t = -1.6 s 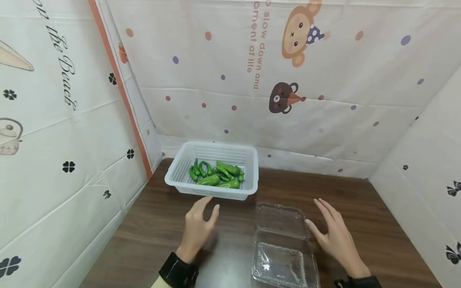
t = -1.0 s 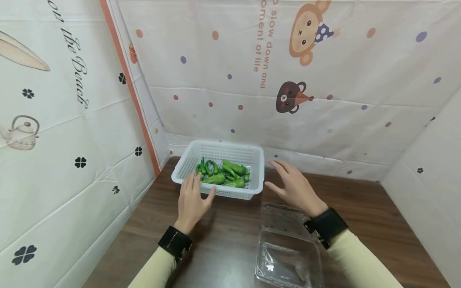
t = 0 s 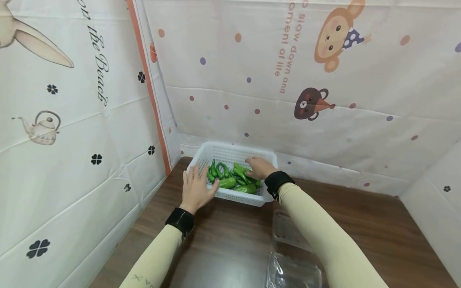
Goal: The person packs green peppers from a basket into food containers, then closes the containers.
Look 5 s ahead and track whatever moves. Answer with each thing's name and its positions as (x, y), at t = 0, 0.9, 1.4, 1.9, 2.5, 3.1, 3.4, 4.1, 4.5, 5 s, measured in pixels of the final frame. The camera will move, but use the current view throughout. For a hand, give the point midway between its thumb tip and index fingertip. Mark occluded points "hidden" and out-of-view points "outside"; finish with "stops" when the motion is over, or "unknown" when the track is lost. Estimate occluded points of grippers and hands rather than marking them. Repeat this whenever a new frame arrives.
large green pepper: (243, 170) (237, 167) (238, 167) (237, 167) (240, 165) (247, 162) (252, 163) (264, 169) (271, 174) (282, 184)
left hand: (213, 175) (211, 180) (211, 182) (210, 183) (212, 182) (216, 179) (223, 181) (237, 188) (243, 193) (250, 199)
right hand: (247, 168) (243, 171) (246, 173) (247, 173) (248, 171) (253, 167) (256, 168) (269, 174) (276, 180) (286, 189)

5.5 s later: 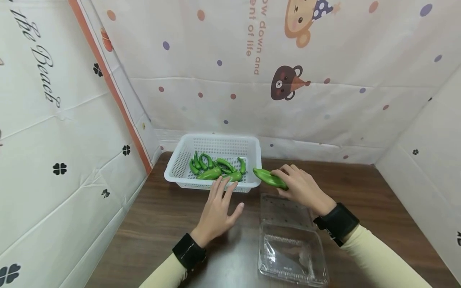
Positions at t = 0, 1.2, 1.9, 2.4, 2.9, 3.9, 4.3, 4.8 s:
large green pepper: (271, 178) (286, 206) (288, 219) (290, 228) (289, 232) (285, 238) stops
left hand: (241, 194) (259, 211) (266, 224) (270, 236) (272, 247) (271, 250) stops
right hand: (277, 183) (292, 212) (296, 227) (297, 235) (296, 240) (291, 247) stops

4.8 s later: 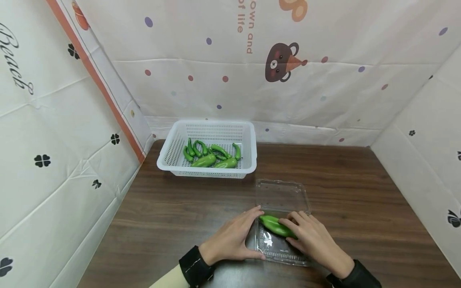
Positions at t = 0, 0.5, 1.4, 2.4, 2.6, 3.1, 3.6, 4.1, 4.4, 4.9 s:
left hand: (267, 238) (267, 238) (268, 238) (265, 224) (259, 211) (233, 185) (208, 171) (202, 161) (197, 160) (199, 164)
right hand: (286, 234) (285, 235) (286, 235) (287, 226) (282, 214) (263, 183) (241, 159) (224, 151) (221, 147) (220, 144)

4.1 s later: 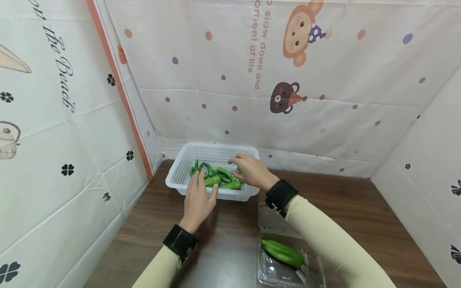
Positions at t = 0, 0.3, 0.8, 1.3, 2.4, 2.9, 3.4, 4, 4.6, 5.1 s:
slender green pepper: (225, 172) (225, 172) (225, 172) (225, 172) (219, 171) (220, 171) (221, 169) (222, 165) (220, 163) (225, 165)
left hand: (210, 178) (205, 177) (206, 181) (208, 188) (207, 186) (206, 186) (207, 185) (207, 186) (210, 182) (223, 181)

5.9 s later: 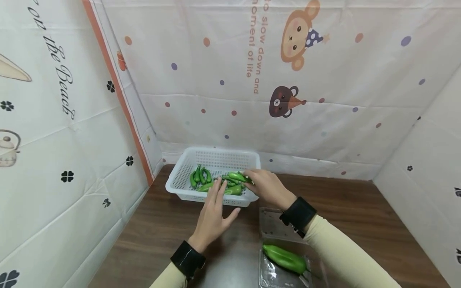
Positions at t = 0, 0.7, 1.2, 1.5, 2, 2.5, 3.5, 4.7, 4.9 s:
slender green pepper: (240, 177) (262, 191) (276, 199) (285, 211) (288, 233) (287, 245) (282, 259) stops
left hand: (232, 196) (243, 212) (250, 230) (254, 239) (263, 253) unknown
right hand: (245, 182) (267, 197) (281, 208) (291, 221) (294, 241) (294, 252) (287, 266) stops

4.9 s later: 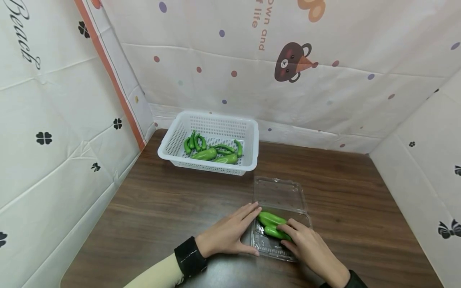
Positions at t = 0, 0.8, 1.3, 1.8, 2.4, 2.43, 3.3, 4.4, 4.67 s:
left hand: (262, 233) (246, 196) (222, 175) (205, 165) (197, 159) (196, 160) (194, 163) stops
right hand: (282, 240) (269, 194) (239, 164) (220, 151) (212, 148) (212, 148) (204, 154) (204, 159) (204, 161)

